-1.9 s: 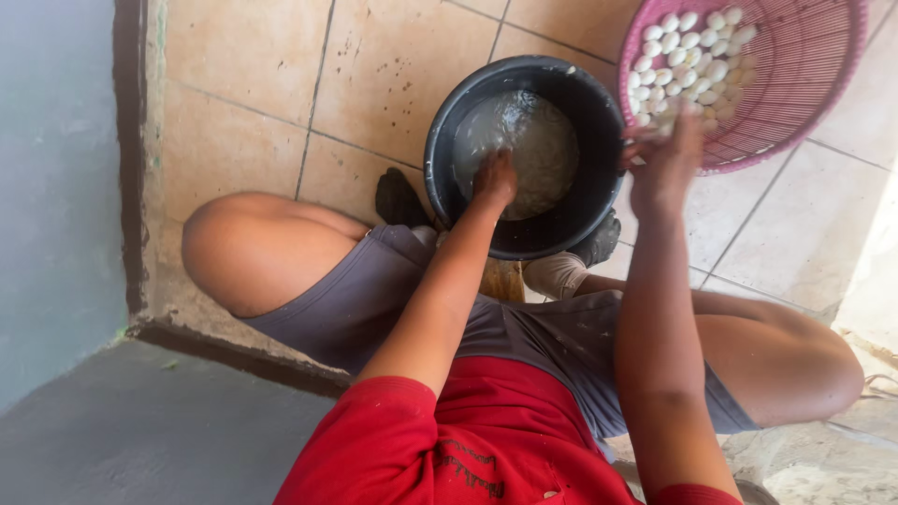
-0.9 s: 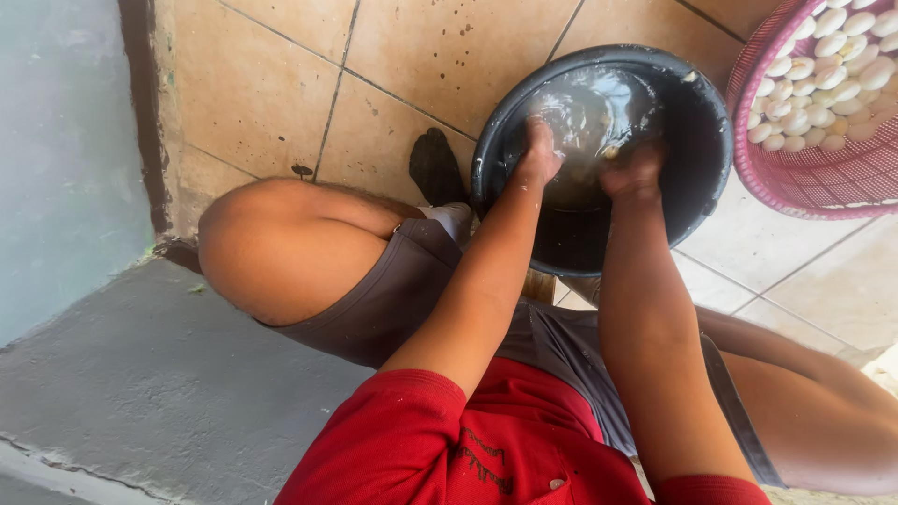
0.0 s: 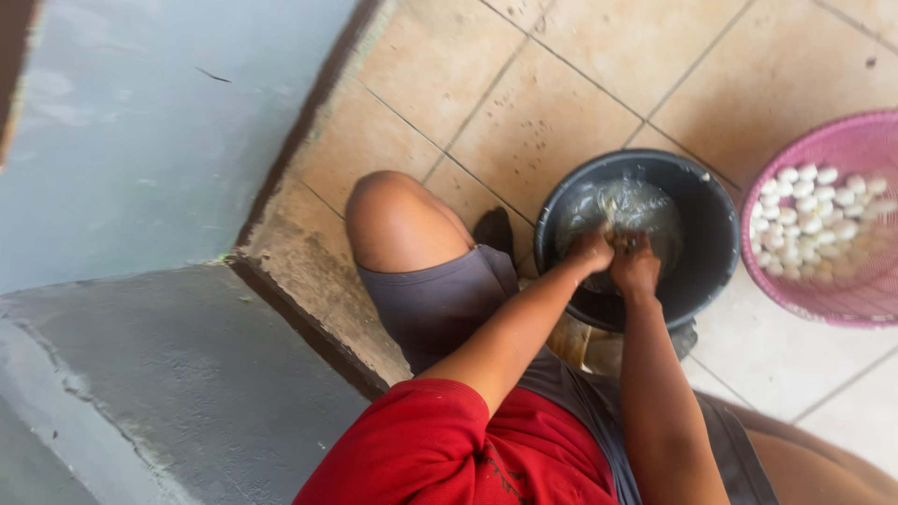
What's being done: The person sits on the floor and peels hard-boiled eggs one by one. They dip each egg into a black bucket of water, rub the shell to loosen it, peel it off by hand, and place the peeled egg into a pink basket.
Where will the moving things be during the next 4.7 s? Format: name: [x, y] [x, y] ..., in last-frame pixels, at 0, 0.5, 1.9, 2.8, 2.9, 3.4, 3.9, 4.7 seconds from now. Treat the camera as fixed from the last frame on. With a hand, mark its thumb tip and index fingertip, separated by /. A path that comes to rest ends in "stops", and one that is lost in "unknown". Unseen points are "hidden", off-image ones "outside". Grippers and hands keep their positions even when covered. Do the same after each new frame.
left hand: [615, 240]/[610, 217] [601, 253]/[599, 250] [647, 233]/[646, 231] [644, 222]/[648, 219] [644, 225]/[649, 223] [645, 226]/[652, 226] [648, 226]/[661, 224] [653, 225]/[667, 217]
right hand: [618, 240]/[627, 235] [614, 278]/[622, 276] [645, 245]/[658, 232] [652, 240]/[657, 236] [651, 241]/[658, 239] [660, 237]/[662, 237] [665, 233]/[656, 237] [673, 234]/[668, 235]

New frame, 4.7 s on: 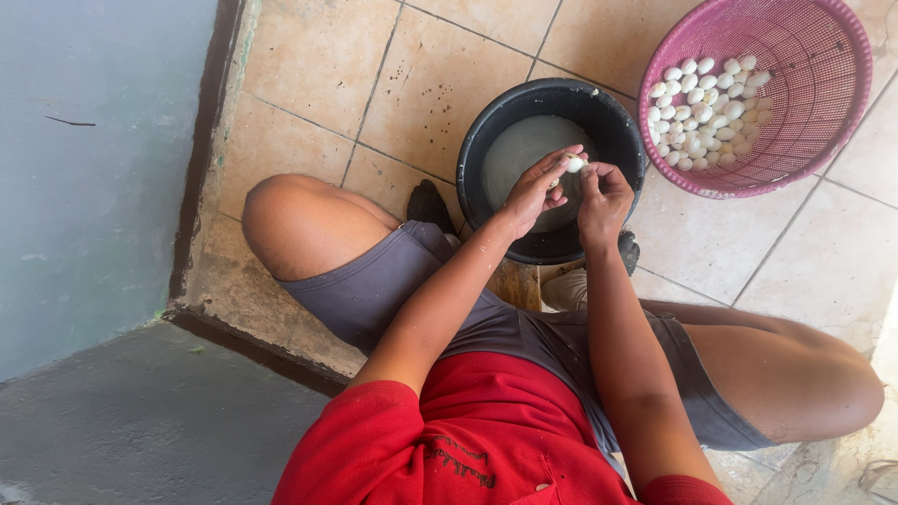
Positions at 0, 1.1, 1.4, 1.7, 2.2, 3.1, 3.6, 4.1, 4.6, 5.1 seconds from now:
small quail egg: [574, 164] [575, 163] [568, 164] [552, 150] [563, 163] [568, 165] [574, 161] [578, 164] [568, 159] [568, 168]
left hand: [565, 163]/[578, 152] [563, 164]/[574, 156] [567, 165]/[574, 163] [550, 150]/[562, 146] [566, 164]/[568, 166] [572, 172]/[579, 153] [572, 164]/[582, 148] [573, 164]/[586, 145] [568, 162]/[576, 145] [571, 173]/[575, 149]
right hand: [588, 165]/[584, 168] [590, 168]/[584, 169] [589, 170]/[581, 171] [593, 168]/[594, 164] [573, 173]/[578, 170] [579, 170]/[585, 166] [590, 169]/[586, 170] [609, 168]/[605, 168] [630, 164]/[624, 165] [596, 171]/[584, 168]

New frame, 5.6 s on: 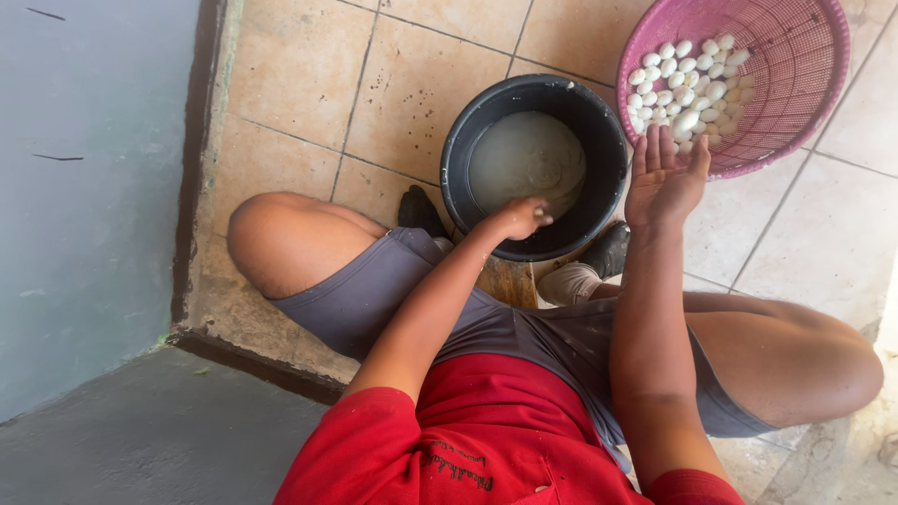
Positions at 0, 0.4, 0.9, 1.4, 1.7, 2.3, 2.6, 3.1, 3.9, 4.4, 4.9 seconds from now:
small quail egg: hidden hidden hidden hidden hidden hidden [556, 192] [562, 179] [561, 174] [553, 161] [556, 156]
left hand: [547, 217]/[544, 206] [502, 219]/[505, 215] [520, 221]/[516, 215] [518, 239]/[509, 226] [511, 232]/[515, 222] [516, 206]/[523, 198] [530, 191]/[528, 162] [553, 172]/[554, 178] [553, 173]/[554, 167] [550, 161]/[548, 160] [551, 159]/[556, 155]
right hand: [706, 144]/[683, 132] [522, 202]/[531, 189] [536, 224]/[533, 208] [524, 235]/[518, 211] [533, 231]/[536, 225] [523, 243]/[529, 238] [553, 185]/[561, 184] [551, 189]/[563, 168] [564, 187]/[556, 163] [559, 170]/[564, 165] [564, 160]/[566, 161]

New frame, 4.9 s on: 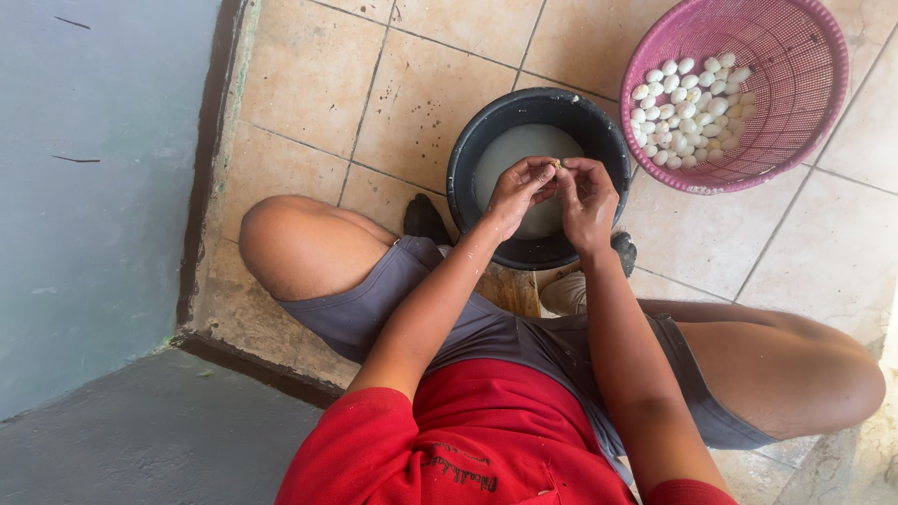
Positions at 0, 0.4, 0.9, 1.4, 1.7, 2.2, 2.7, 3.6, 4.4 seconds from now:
small quail egg: [556, 166] [564, 177] [550, 170] [531, 153] [551, 168] [563, 172] [553, 171] [554, 168] [571, 174]
left hand: [551, 169]/[556, 166] [559, 179]/[568, 170] [549, 166]/[560, 154] [526, 154]/[532, 142] [548, 173]/[549, 159] [550, 170]/[565, 162] [545, 165]/[562, 161] [555, 170]/[557, 160] [555, 169]/[572, 165]
right hand: [564, 170]/[565, 171] [577, 165]/[576, 171] [583, 166]/[580, 173] [576, 179]/[577, 172] [559, 178]/[564, 173] [574, 173]/[570, 177] [570, 174]/[566, 170] [561, 180]/[567, 169] [584, 169]/[586, 171]

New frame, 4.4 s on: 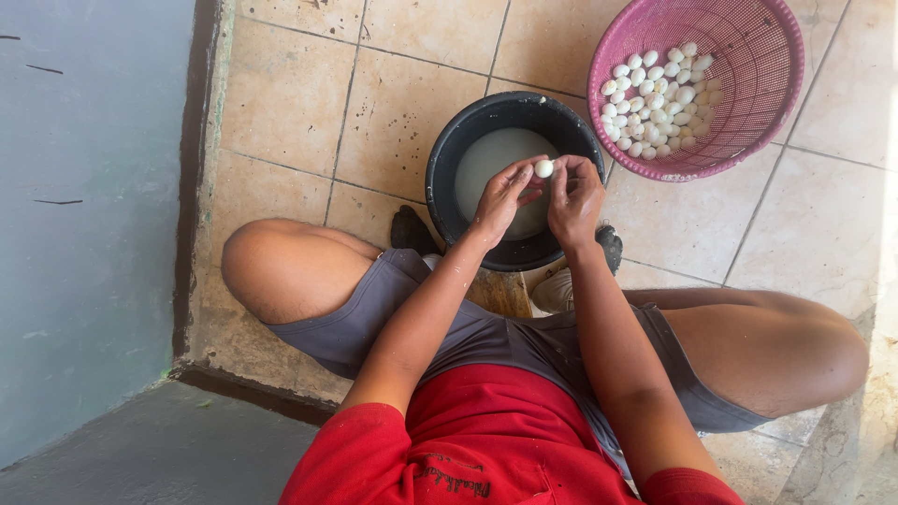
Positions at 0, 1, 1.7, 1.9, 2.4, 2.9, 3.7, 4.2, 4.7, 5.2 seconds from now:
small quail egg: [543, 168] [518, 165] [497, 182] [493, 185] [622, 107] hidden hidden hidden hidden hidden
small quail egg: hidden hidden hidden hidden hidden hidden hidden hidden [505, 242] [508, 188]
left hand: [527, 165]/[544, 160] [510, 165]/[522, 146] [493, 193]/[496, 193] [502, 186]/[504, 184] [612, 115]/[622, 99] [494, 215]/[495, 203] [489, 227]/[492, 224] [484, 228]/[489, 228] [487, 234]/[493, 230] [500, 185]/[502, 182]
right hand: [554, 162]/[556, 164] [553, 170]/[554, 163] [515, 214]/[519, 198] [510, 229]/[519, 212] [501, 252]/[514, 222] [524, 232]/[523, 222] [508, 223]/[511, 212] [512, 228]/[517, 234] [504, 244]/[513, 235] [511, 197]/[512, 181]

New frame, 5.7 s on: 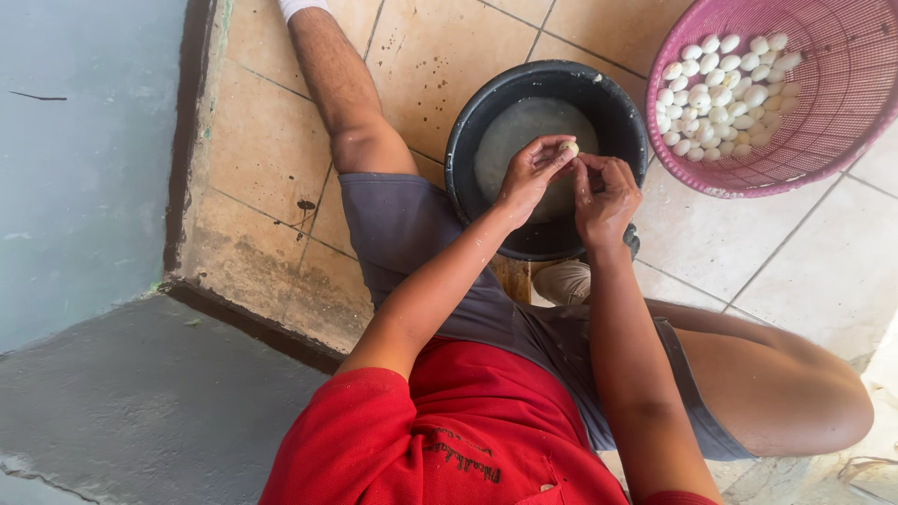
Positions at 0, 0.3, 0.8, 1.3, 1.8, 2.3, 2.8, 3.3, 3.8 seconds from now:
small quail egg: [568, 150] [577, 160] [576, 166] [565, 151] [574, 157] [569, 158] [570, 160] [571, 160] hidden
left hand: [566, 154]/[570, 143] [570, 161]/[579, 156] [569, 164]/[583, 158] [555, 150]/[568, 139] [564, 155]/[578, 145] [563, 152]/[580, 135] [566, 157]/[578, 152] [563, 161]/[579, 144] [523, 200]/[526, 196]
right hand: [577, 162]/[583, 158] [586, 156]/[592, 160] [593, 153]/[591, 158] [586, 160]/[593, 154] [586, 156]/[586, 157] [582, 160]/[592, 155] [574, 163]/[581, 157] [609, 151]/[607, 152] [555, 194]/[571, 161]

